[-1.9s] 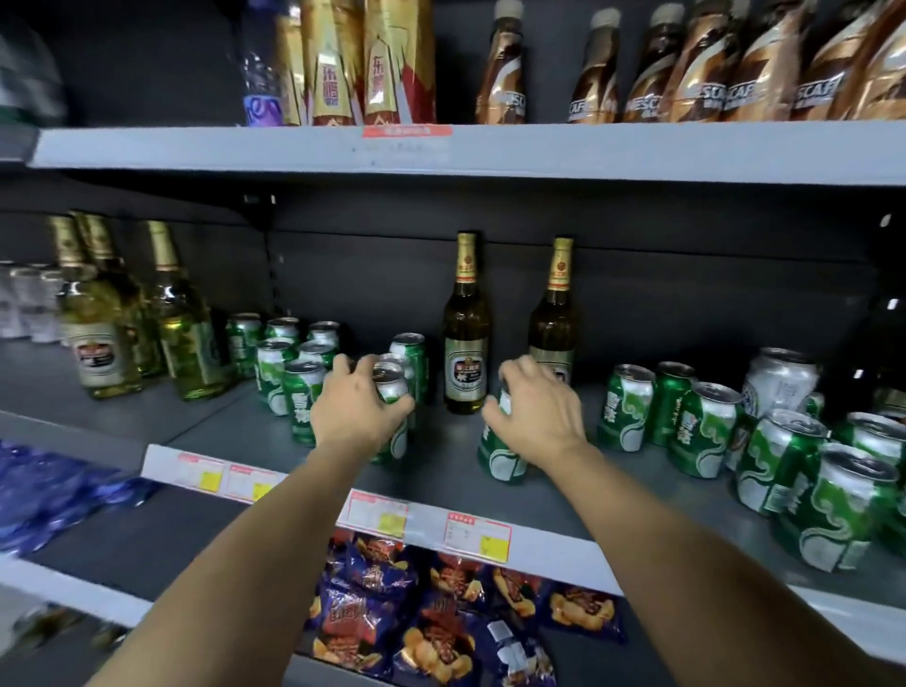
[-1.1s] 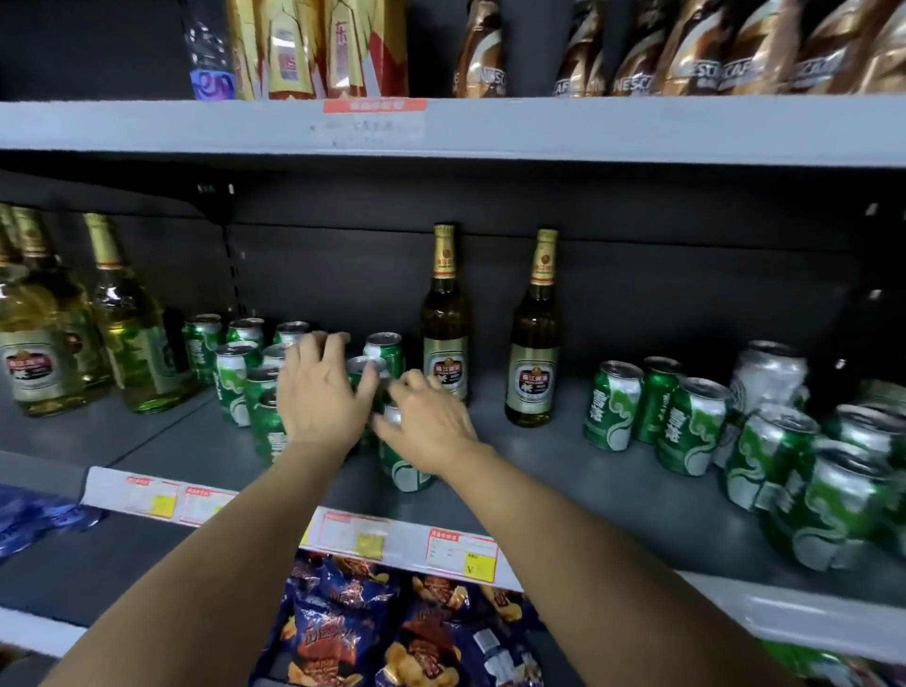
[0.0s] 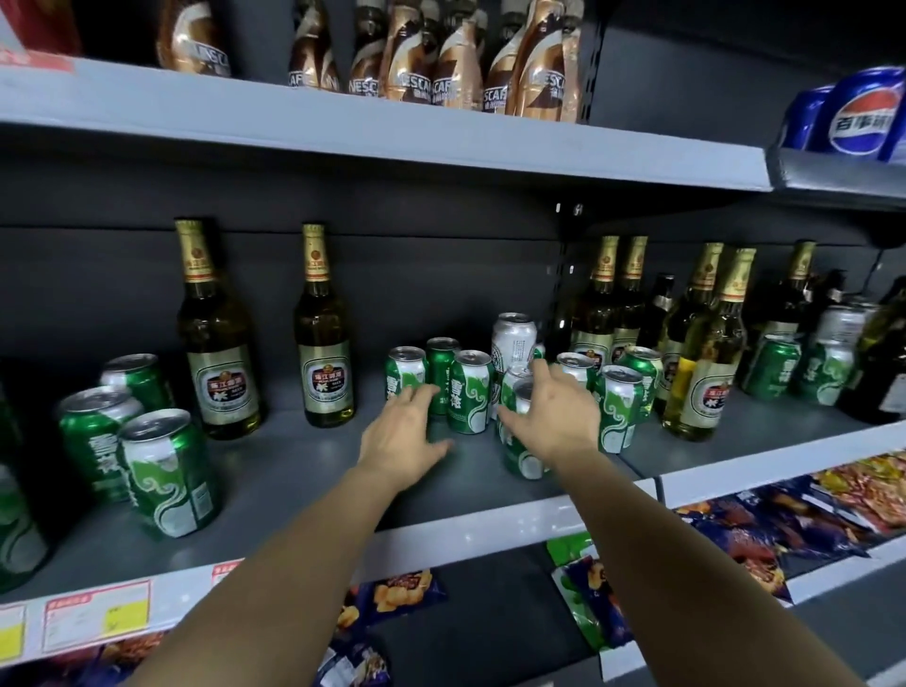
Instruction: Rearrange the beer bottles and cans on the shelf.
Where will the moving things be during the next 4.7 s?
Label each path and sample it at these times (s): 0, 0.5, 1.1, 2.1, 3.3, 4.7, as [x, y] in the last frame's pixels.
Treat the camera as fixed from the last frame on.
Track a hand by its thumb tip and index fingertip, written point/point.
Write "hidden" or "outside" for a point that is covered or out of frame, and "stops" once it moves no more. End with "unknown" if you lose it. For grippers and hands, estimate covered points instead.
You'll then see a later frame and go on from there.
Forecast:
green beer can: [525, 432] [396, 428] [286, 433] [269, 425] stops
green beer can: [512, 406] [512, 406] [514, 410] [366, 418] [339, 388] hidden
green beer can: [470, 391] [470, 391] [470, 391] [470, 391] [428, 410] hidden
left hand: [452, 438]/[437, 382] [417, 424]/[387, 380] [314, 418]/[264, 388] [381, 386]/[355, 361] [410, 392]/[398, 366] [818, 394]/[804, 374]
right hand: [494, 398]/[531, 371] [412, 378]/[430, 345] [504, 389]/[546, 351] [389, 409]/[387, 371] [421, 392]/[449, 360] [901, 405]/outside

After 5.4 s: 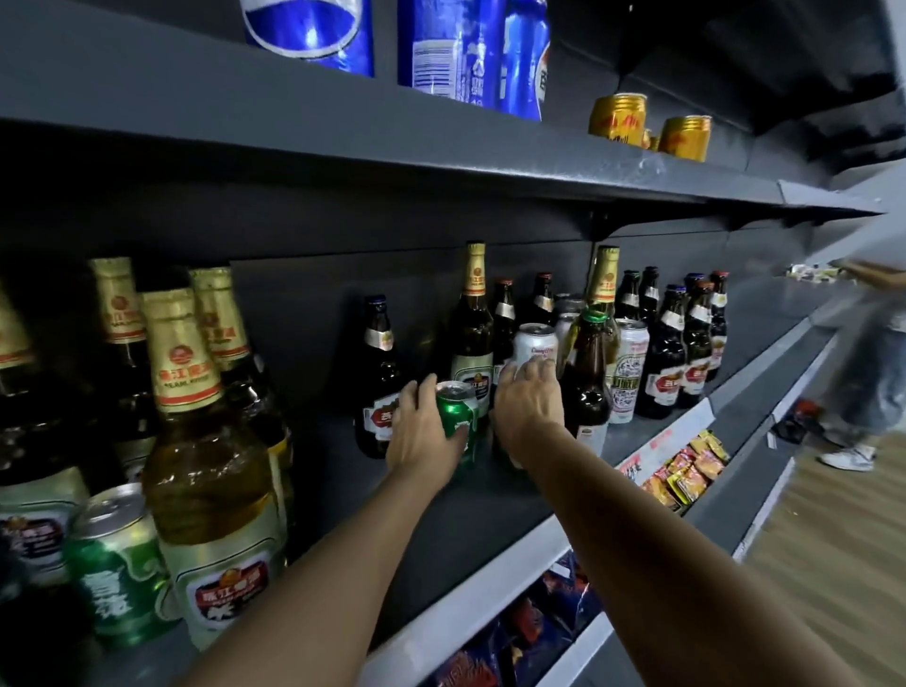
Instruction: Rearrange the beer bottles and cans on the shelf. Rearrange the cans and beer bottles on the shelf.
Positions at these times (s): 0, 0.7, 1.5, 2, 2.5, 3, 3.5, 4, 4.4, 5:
green beer can: [456, 418] [438, 441] [360, 665] hidden hidden hidden hidden hidden hidden hidden
green beer can: [493, 447] [474, 442] [408, 572] outside outside outside outside outside hidden hidden
left hand: [465, 423]/[431, 369] [456, 435]/[422, 395] [358, 558]/[278, 503] unknown
right hand: [509, 409]/[518, 353] [456, 412]/[468, 372] [378, 530]/[362, 477] unknown

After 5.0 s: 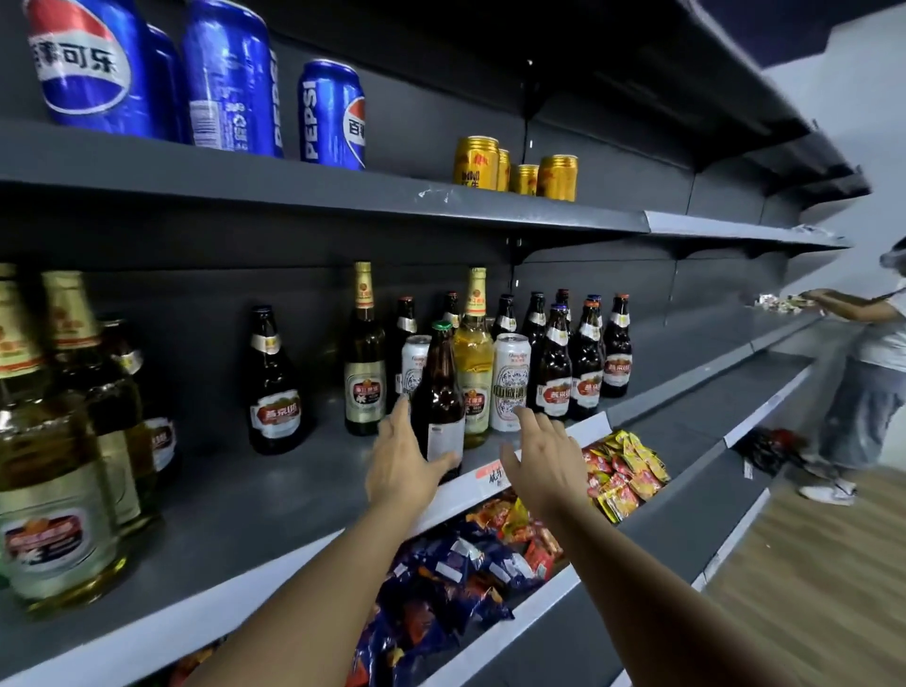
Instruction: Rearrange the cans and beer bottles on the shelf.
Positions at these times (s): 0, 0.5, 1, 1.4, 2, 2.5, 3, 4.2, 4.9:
dark bottle with green cap: [439, 407] [425, 398] [355, 392] [360, 383] [359, 392] stops
clear beer bottle with gold foil neck: [474, 365] [469, 361] [468, 362] [459, 369] [272, 396] [228, 394] stops
tall silver beer can: [416, 368] [416, 368] [416, 368] [416, 368] [416, 368] [416, 368] [416, 368] [446, 401] [281, 500]
tall silver beer can: [510, 382] [510, 382] [510, 382] [510, 382] [510, 382] [510, 382] [506, 382] [506, 394] [336, 476]
left hand: [455, 451]/[401, 392] [449, 417]/[407, 377] [383, 403]/[337, 372] [413, 413]/[373, 377] [296, 436]/[257, 424] [273, 424]/[202, 416] [356, 360]/[307, 341] [463, 383]/[438, 355] [288, 420]/[212, 376]
right hand: [502, 435]/[518, 406] [455, 357]/[493, 329] [443, 361]/[489, 328] [430, 366]/[469, 327] [253, 407]/[293, 334] [338, 374]/[345, 345] [475, 356]/[487, 333] [489, 370]/[506, 345] [295, 431]/[297, 388]

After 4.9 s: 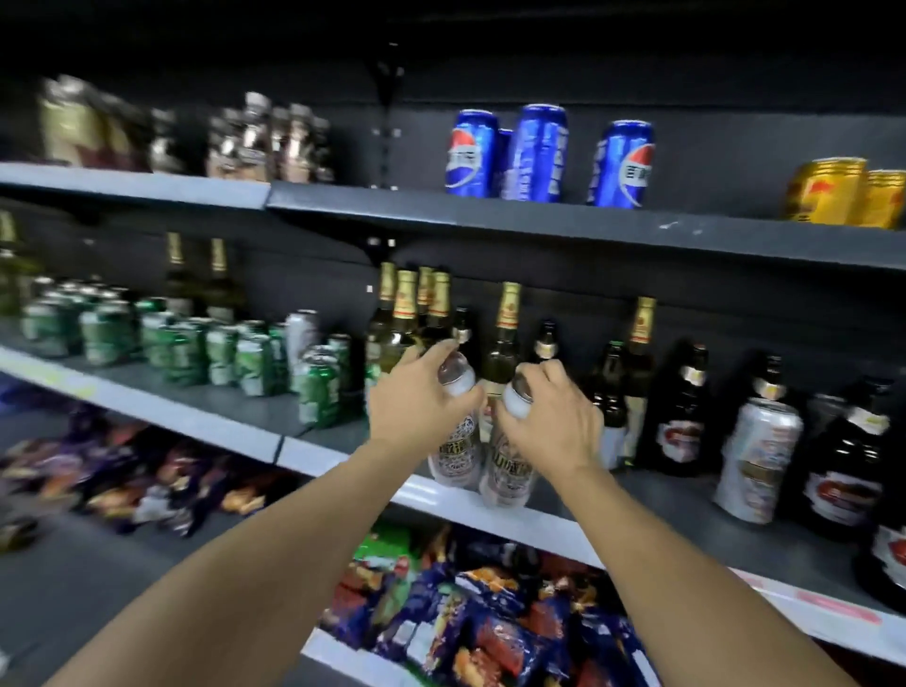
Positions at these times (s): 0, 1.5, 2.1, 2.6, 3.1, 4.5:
tall silver beer can: [456, 425] [114, 331] [123, 338] [85, 317] hidden hidden
tall silver beer can: [512, 446] [181, 346] [181, 343] hidden hidden hidden
left hand: [480, 378]/[455, 336] [135, 302]/[116, 286] [160, 315]/[151, 296] [193, 296]/[206, 284] [409, 414]/[418, 403] [823, 406]/[806, 387]
right hand: [491, 393]/[512, 370] [174, 319]/[205, 302] [195, 306]/[217, 310] [240, 322]/[269, 320] [472, 430]/[499, 438] [905, 383]/outside

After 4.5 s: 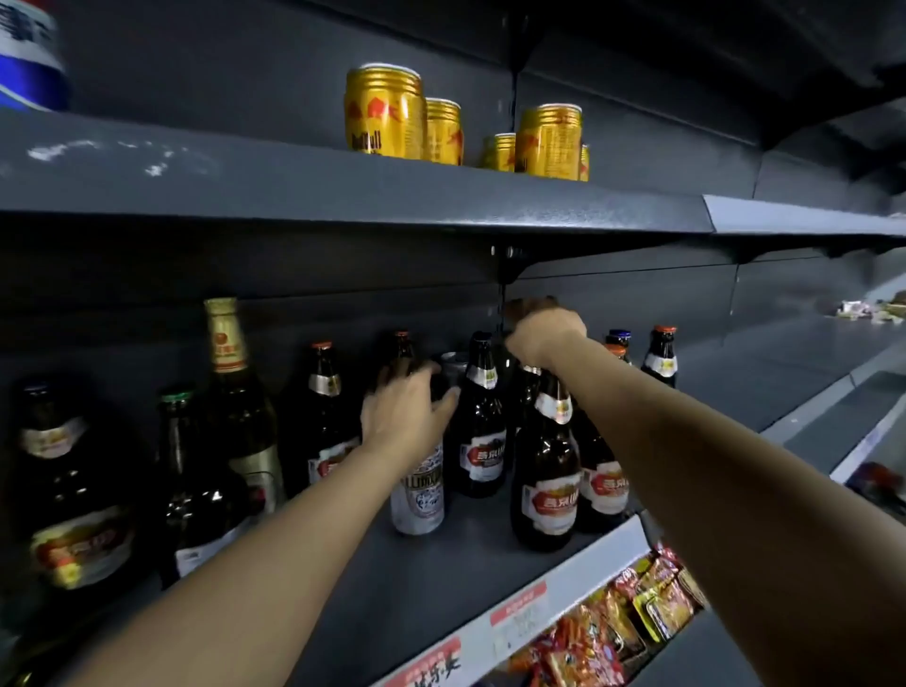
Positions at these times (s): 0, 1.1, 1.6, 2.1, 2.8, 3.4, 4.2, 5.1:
tall silver beer can: [453, 375] hidden [458, 372] [442, 331] [414, 306] [330, 432] hidden hidden
left hand: [456, 382]/[437, 362] [470, 390]/[464, 352] [470, 337]/[457, 334] [446, 296]/[417, 257] [410, 253]/[349, 218] [322, 346]/[256, 322] unknown
right hand: [504, 334]/[511, 323] [505, 361]/[497, 357] [495, 367]/[490, 366] [474, 361]/[479, 353] [399, 420]/[420, 384] [383, 455]/[406, 395] unknown

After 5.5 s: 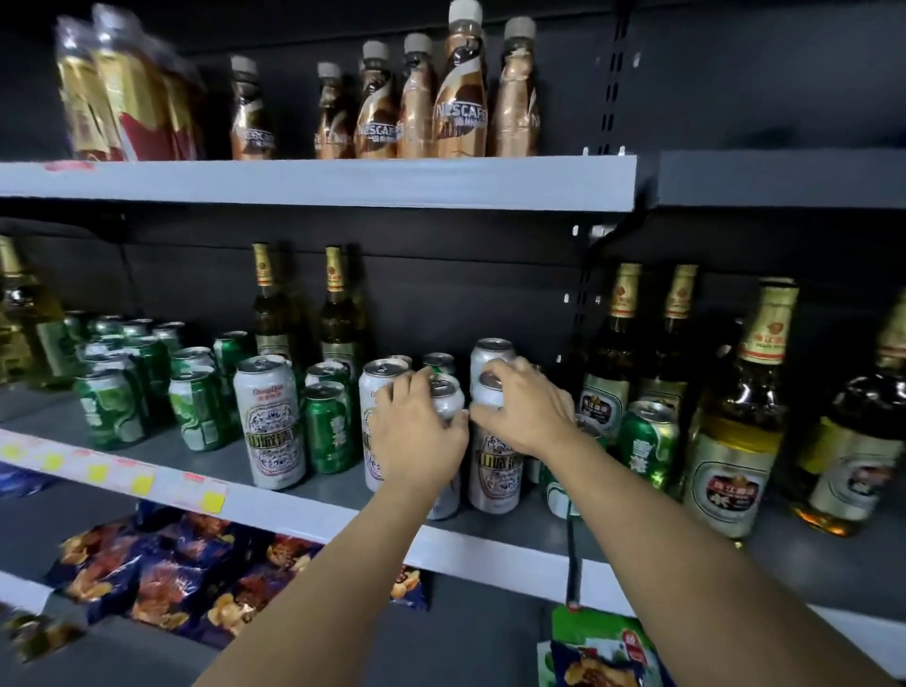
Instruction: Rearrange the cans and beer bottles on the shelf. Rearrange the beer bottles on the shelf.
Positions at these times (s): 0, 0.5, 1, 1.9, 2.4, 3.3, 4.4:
tall silver beer can: [443, 448] [428, 437] stops
left hand: [460, 404]/[426, 364] [612, 422]/[596, 371] outside outside outside outside outside
right hand: [468, 400]/[483, 365] [662, 412]/[666, 398] outside outside outside outside outside

